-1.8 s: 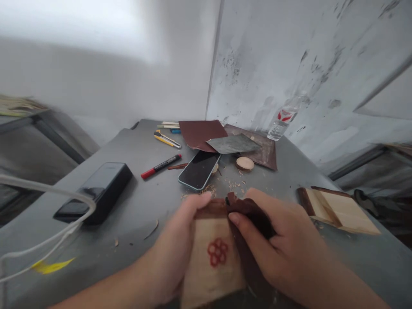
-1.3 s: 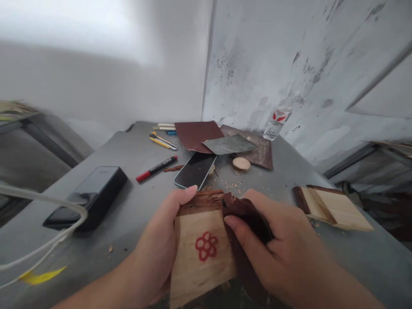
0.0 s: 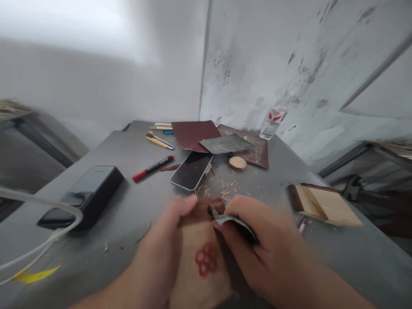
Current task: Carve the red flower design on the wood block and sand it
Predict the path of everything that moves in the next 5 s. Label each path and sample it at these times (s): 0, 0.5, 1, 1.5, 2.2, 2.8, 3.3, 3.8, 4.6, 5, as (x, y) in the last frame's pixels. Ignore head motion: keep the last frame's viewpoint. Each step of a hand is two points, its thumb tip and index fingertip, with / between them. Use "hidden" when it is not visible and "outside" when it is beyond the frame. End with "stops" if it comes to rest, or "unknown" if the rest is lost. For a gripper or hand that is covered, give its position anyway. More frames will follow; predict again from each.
wood block with red flower: (202, 257) (187, 241) (224, 281) (200, 246) (197, 239) (209, 205) (187, 201) (179, 198) stops
folded brown sandpaper with green back: (234, 236) (224, 251) (232, 220) (256, 206) (246, 220) (233, 184) stops
wooden-handled carving knife: (216, 274) (216, 274) (216, 274) (216, 274) (216, 274) (216, 274) (196, 264) (242, 195) (232, 217) (231, 219)
left hand: (202, 199)/(216, 191) (196, 193)/(216, 196) (217, 220)/(228, 219) (194, 195)/(218, 206) (190, 188)/(214, 199) (218, 207)/(223, 198) (187, 163)/(206, 174) (171, 155)/(202, 168) (170, 156)/(201, 168) (173, 160)/(203, 170)
right hand: (226, 227)/(226, 238) (227, 239)/(221, 246) (230, 214)/(229, 226) (250, 180)/(249, 178) (244, 190)/(238, 168) (228, 231)/(225, 238) (194, 284)/(191, 256) (235, 197)/(228, 197) (228, 215)/(215, 208) (220, 213)/(221, 226)

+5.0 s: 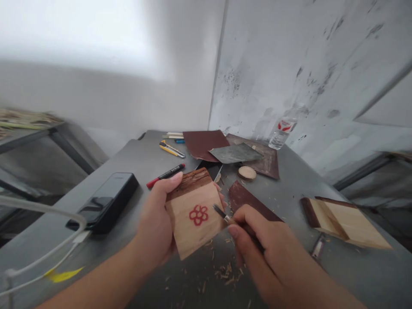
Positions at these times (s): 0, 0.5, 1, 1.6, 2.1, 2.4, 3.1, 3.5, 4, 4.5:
wood block with red flower: (196, 212) (207, 234) (208, 235) (207, 234) (207, 234) (207, 235) (215, 251) (212, 243) (207, 236) (206, 238)
wooden-handled carving knife: (246, 233) (246, 233) (253, 224) (250, 227) (249, 229) (248, 230) (245, 225) (242, 226) (233, 208) (248, 226)
left hand: (190, 173)/(217, 182) (207, 186)/(234, 205) (203, 190)/(232, 199) (202, 187)/(220, 194) (202, 189)/(225, 194) (201, 191)/(220, 194) (214, 207)/(239, 201) (208, 199)/(233, 197) (198, 187)/(223, 191) (201, 192)/(217, 192)
right hand: (233, 225)/(234, 239) (233, 229)/(239, 248) (236, 219)/(246, 235) (231, 230)/(245, 241) (218, 248)/(239, 236) (224, 233)/(239, 235) (219, 231)/(241, 241) (220, 271)/(238, 238) (234, 214)/(227, 226) (225, 233)/(221, 227)

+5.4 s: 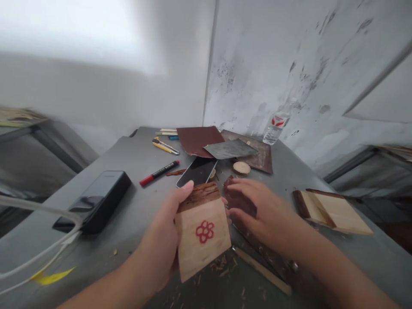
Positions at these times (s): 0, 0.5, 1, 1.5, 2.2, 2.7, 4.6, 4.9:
wood block with red flower: (203, 230) (203, 217) (214, 211) (208, 221) (200, 220) (201, 225) (208, 252) (207, 249)
folded brown sandpaper with green back: (252, 232) (252, 232) (252, 232) (245, 225) (235, 215) (236, 223) (245, 257) (244, 257)
left hand: (199, 185)/(212, 193) (195, 178)/(211, 182) (213, 184)/(220, 184) (212, 186)/(227, 193) (202, 181)/(219, 182) (206, 186)/(227, 188) (207, 193)/(227, 196) (204, 194)/(226, 204)
right hand: (232, 209)/(227, 188) (230, 202)/(226, 185) (215, 258)/(219, 180) unknown

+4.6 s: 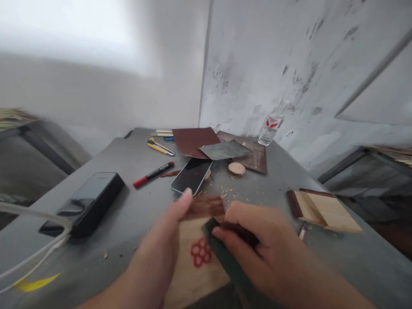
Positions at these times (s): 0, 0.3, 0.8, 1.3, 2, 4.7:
wood block with red flower: (198, 252) (197, 249) (206, 261) (202, 243) (198, 233) (190, 236)
folded brown sandpaper with green back: (233, 256) (233, 256) (249, 242) (243, 224) (240, 197) (230, 243)
left hand: (198, 193)/(218, 196) (195, 194)/(217, 204) (211, 200)/(227, 205) (202, 192)/(225, 204) (196, 190)/(211, 194) (196, 190)/(221, 194)
right hand: (218, 229)/(227, 248) (217, 232)/(229, 251) (233, 200)/(246, 218) (242, 190)/(229, 188) (245, 201)/(245, 196) (220, 233)/(232, 250)

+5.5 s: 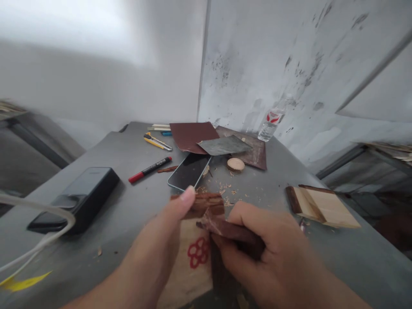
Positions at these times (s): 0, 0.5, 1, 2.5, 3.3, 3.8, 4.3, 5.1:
wood block with red flower: (195, 251) (193, 224) (195, 231) (196, 227) (193, 225) (194, 225) (192, 224) (186, 215)
folded brown sandpaper with green back: (232, 240) (247, 242) (234, 233) (250, 248) (232, 252) (229, 253) (221, 258) (204, 266)
left hand: (201, 187)/(213, 180) (190, 176)/(220, 188) (194, 182)/(219, 188) (194, 183)/(209, 192) (184, 183)/(214, 193) (188, 181)/(211, 188) (180, 179)/(200, 183) (166, 174)/(143, 180)
right hand: (221, 235)/(230, 254) (237, 206)/(248, 221) (221, 224)/(236, 241) (229, 209)/(229, 194) (221, 219)/(225, 227) (217, 225)/(229, 235) (214, 230)/(225, 244) (207, 229)/(218, 244)

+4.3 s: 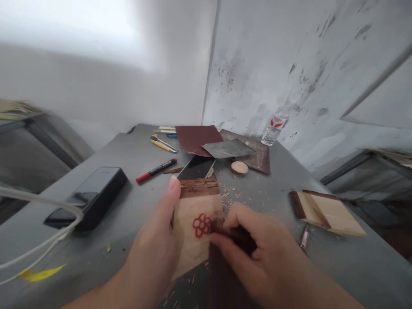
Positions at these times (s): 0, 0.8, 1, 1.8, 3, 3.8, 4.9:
wood block with red flower: (198, 225) (192, 215) (192, 220) (205, 249) (201, 210) (204, 215) (199, 212)
folded brown sandpaper with green back: (227, 257) (211, 265) (209, 271) (233, 257) (250, 248) (238, 250) (231, 253)
left hand: (188, 181)/(206, 185) (175, 176)/(151, 181) (178, 173)/(176, 175) (195, 192)/(225, 196) (204, 160)/(232, 174) (207, 186)/(226, 190) (201, 182)/(222, 187)
right hand: (219, 231)/(231, 244) (213, 229)/(224, 244) (212, 234)/(221, 247) (228, 220)/(239, 238) (243, 204)/(250, 213) (238, 211)/(233, 196) (227, 208)/(230, 207)

